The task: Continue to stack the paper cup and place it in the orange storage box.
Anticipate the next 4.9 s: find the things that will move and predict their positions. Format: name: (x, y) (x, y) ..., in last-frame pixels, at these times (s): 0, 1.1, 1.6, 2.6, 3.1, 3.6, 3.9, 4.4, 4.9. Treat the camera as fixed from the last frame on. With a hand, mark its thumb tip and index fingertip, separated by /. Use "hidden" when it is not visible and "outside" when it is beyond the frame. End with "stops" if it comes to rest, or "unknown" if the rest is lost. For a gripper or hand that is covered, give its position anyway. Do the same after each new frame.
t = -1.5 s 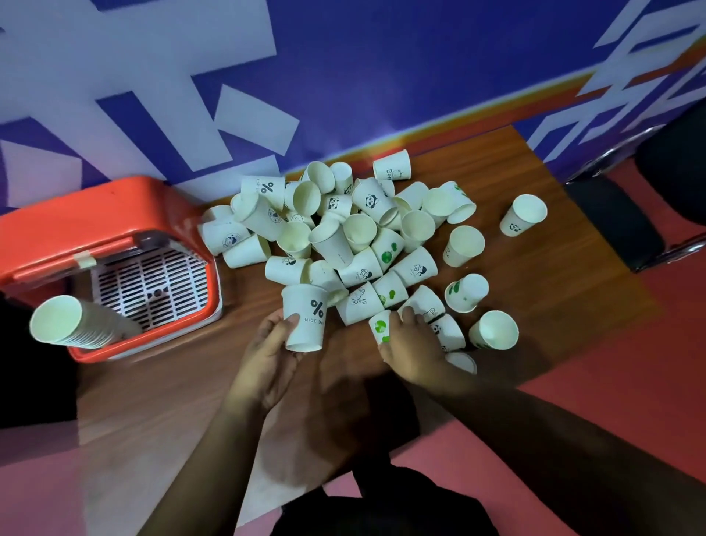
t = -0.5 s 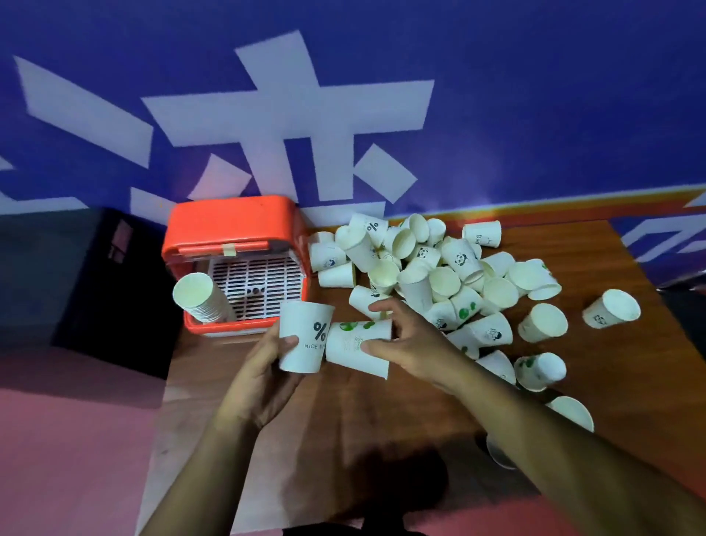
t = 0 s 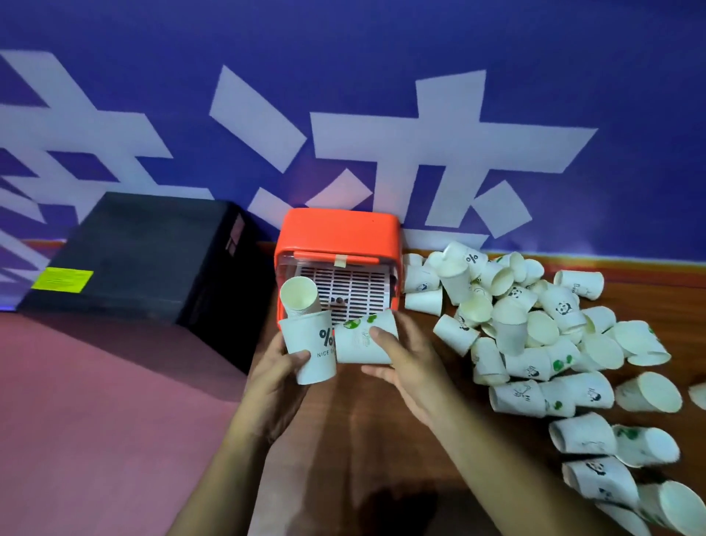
white paper cup with percent sign: (310, 347) (298, 295) (299, 293) hidden hidden hidden hidden hidden hidden
tall stack of paper cups: (300, 300) (300, 300) (301, 308) (317, 275) stops
paper cup with green leaves: (366, 338) (356, 322) (366, 302) (369, 312) stops
white paper cup with small print: (456, 335) (456, 335) (456, 335) (456, 335) (456, 335) (456, 335) (456, 335) (464, 340) (442, 356)
left hand: (314, 356)/(317, 323) (330, 349)/(321, 325) (318, 319)/(291, 290) (327, 281)/(311, 264) (345, 307)/(347, 301) (350, 316)/(351, 301) (356, 324)/(359, 317) (445, 354)/(460, 325) (448, 374)/(439, 338)
right hand: (368, 335)/(377, 315) (348, 327)/(368, 304) (354, 314)/(375, 291) (355, 326)/(379, 298) (357, 328)/(375, 299) (359, 328)/(378, 301) (413, 340)/(430, 324) (479, 366)/(505, 363) (475, 369)/(505, 359)

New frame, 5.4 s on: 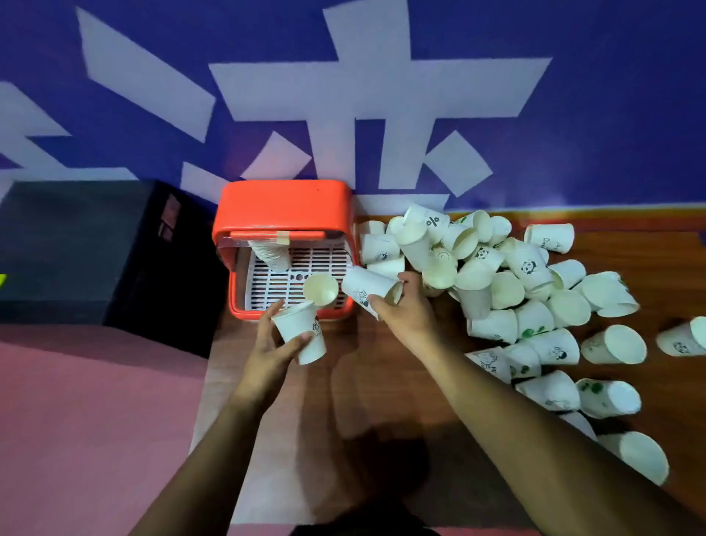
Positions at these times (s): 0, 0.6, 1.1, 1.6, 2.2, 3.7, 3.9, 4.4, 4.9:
white paper cup with small print: (300, 332) (232, 326) (300, 272) (304, 274) (320, 288) (335, 283) hidden hidden hidden
white paper cup with black drawing: (371, 290) (318, 291) hidden hidden hidden hidden hidden hidden hidden
white paper cup: (415, 245) (415, 245) (415, 245) (415, 245) (415, 245) (405, 290) (337, 289) (322, 287) (312, 291)
white paper cup with yellow mark: (474, 291) (474, 291) (474, 291) (474, 291) (474, 291) (453, 285) (410, 286) (379, 304) (334, 275)
left hand: (313, 336)/(288, 302) (243, 331)/(224, 305) (311, 291)/(296, 253) (307, 293)/(300, 268) (318, 306)/(311, 278) (396, 287)/(391, 291) (327, 289)/(317, 283) (328, 309)/(315, 272) (297, 274)/(307, 277)
right hand: (370, 298)/(395, 281) (304, 310)/(322, 271) (318, 267)/(320, 253) (319, 289)/(324, 263) (334, 301)/(341, 273) (455, 281)/(466, 271) (409, 283)/(423, 265) (375, 299)/(392, 280) (319, 292)/(342, 259)

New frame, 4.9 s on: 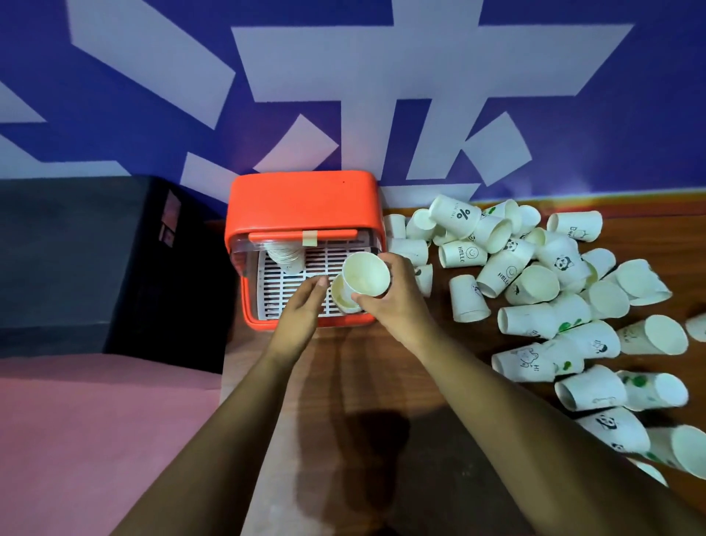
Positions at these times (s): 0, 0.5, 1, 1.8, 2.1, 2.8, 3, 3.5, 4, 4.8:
white paper cup with yellow mark: (364, 277) (359, 291) (354, 288) hidden hidden hidden hidden hidden hidden hidden
white paper cup: (424, 281) (424, 281) (412, 317) (378, 297) (349, 270) (355, 285) (356, 288) hidden hidden hidden
white paper cup: (469, 298) (469, 298) (470, 292) (451, 296) (439, 288) (400, 254) (399, 258) (362, 282) stops
paper cup with Hi cartoon: (523, 364) (523, 364) (523, 364) (523, 364) (523, 364) (523, 364) (523, 364) (523, 364) (523, 364) (538, 362)
left hand: (326, 279)/(335, 281) (341, 297)/(334, 278) (411, 339)/(420, 302) (388, 316)/(363, 273) (365, 294)/(336, 259) (363, 311)/(345, 267) (361, 312)/(346, 271) (337, 285)/(343, 274) (344, 290)/(341, 276) (542, 387)/(523, 345)
right hand: (353, 298)/(376, 260) (358, 309)/(373, 271) (452, 308)/(474, 291) (439, 317)/(458, 291) (431, 304)/(443, 287) (404, 267)/(418, 228) (405, 271)/(422, 235) (356, 304)/(367, 263) (354, 307)/(366, 269) (590, 337)/(596, 320)

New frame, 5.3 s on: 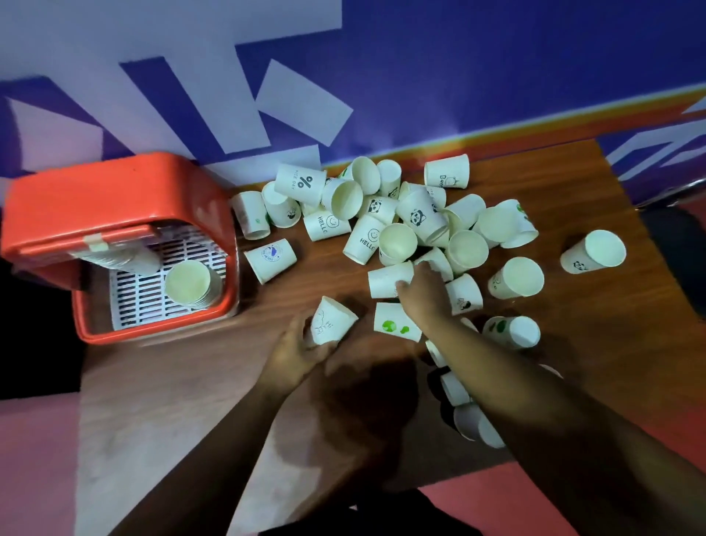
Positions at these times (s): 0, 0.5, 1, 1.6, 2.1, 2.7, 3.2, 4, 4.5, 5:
paper cup with Hi cartoon: (331, 323) (291, 317) (245, 334) (142, 272) (188, 277) hidden hidden hidden hidden hidden
white paper cup with black print: (390, 281) (352, 296) (316, 305) (245, 277) (209, 258) (167, 276) (177, 278) stops
paper cup with green leaves: (397, 320) (397, 320) (397, 320) (397, 320) (397, 320) (397, 320) (397, 320) (283, 483) (272, 374) (233, 344)
paper cup with green dots: (436, 263) (436, 263) (436, 263) (436, 263) (436, 263) (436, 263) (436, 263) (436, 263) (436, 263) (357, 283)
left hand: (336, 345)/(318, 315) (304, 333)/(270, 286) (256, 348)/(227, 302) (161, 295)/(102, 255) (190, 299)/(160, 259) (139, 287)/(155, 279) (161, 296)/(165, 284) (260, 448)/(272, 434) (240, 384)/(239, 367) (237, 352)/(218, 326)
right hand: (401, 280)/(414, 276) (369, 278)/(367, 279) (332, 285)/(329, 284) (248, 250)/(260, 249) (210, 234)/(238, 220) (167, 297)/(174, 245) (182, 303)/(194, 255) (280, 447)/(283, 452) (275, 359)/(282, 357) (332, 310)/(357, 281)

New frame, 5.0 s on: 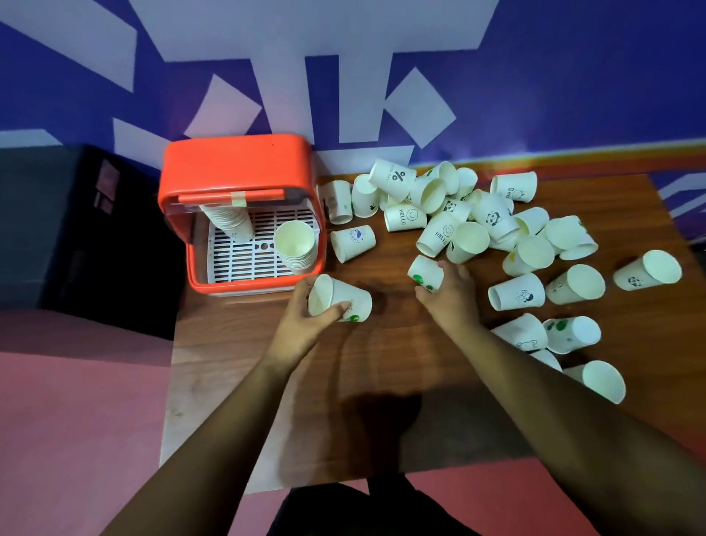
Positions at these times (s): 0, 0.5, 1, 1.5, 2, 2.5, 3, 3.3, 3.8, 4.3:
paper cup with green leaves: (340, 300) (290, 274) (253, 231) (282, 238) hidden hidden hidden hidden hidden hidden
paper cup with green dots: (427, 273) (419, 285) (368, 255) (346, 230) (290, 235) (292, 241) stops
paper cup with blue logo: (353, 243) (353, 243) (353, 243) (353, 243) (353, 243) (353, 243) (353, 243) (353, 243) (373, 250) (367, 271)
paper cup with HELLO smiley: (438, 234) (438, 234) (438, 234) (438, 234) (438, 234) (438, 234) (438, 234) (438, 234) (437, 233) (423, 248)
left hand: (347, 304)/(331, 282) (298, 282)/(275, 261) (282, 243)/(251, 216) (307, 262)/(289, 219) (268, 243)/(270, 234) (276, 250)/(280, 239) (280, 274)/(279, 273) (378, 265)/(378, 256) (374, 266)/(358, 238) (379, 280)/(353, 253)
right hand: (416, 288)/(439, 266) (424, 305)/(437, 276) (367, 267)/(384, 251) (350, 231)/(370, 226) (294, 259)/(308, 213) (284, 264)/(304, 226) (343, 273)/(360, 251) (418, 262)/(433, 250) (419, 251)/(429, 231) (417, 250)/(438, 226)

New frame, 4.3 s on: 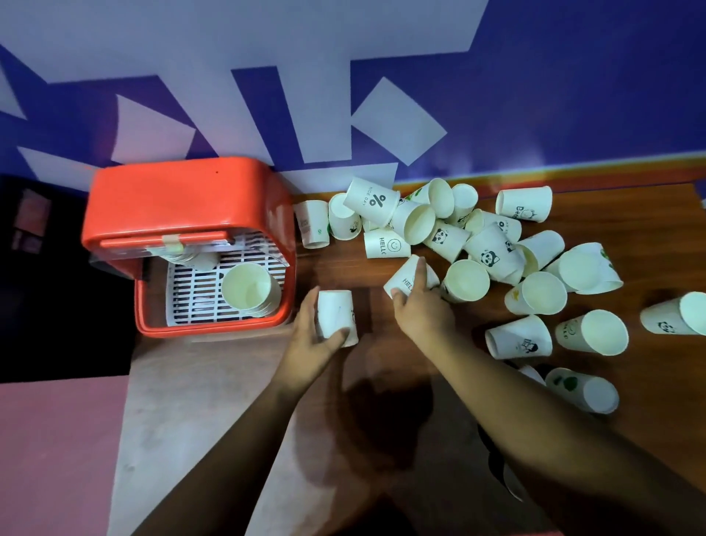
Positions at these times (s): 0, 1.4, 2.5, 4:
paper cup with blue logo: (336, 317) (238, 294) hidden hidden
paper cup with HELLO smiley: (409, 281) (302, 289) (242, 285) (242, 285)
paper cup with HELLO smiley: (387, 244) (387, 244) (333, 301) (308, 316)
white paper cup with percent sign: (372, 201) (372, 201) (372, 201) (371, 262)
left hand: (348, 332)/(322, 293) (249, 303)/(237, 254) (212, 324)/(211, 327) (305, 334)/(298, 301)
right hand: (399, 287)/(427, 258) (294, 292)/(314, 267) (292, 308)/(312, 277) (387, 287)/(393, 255)

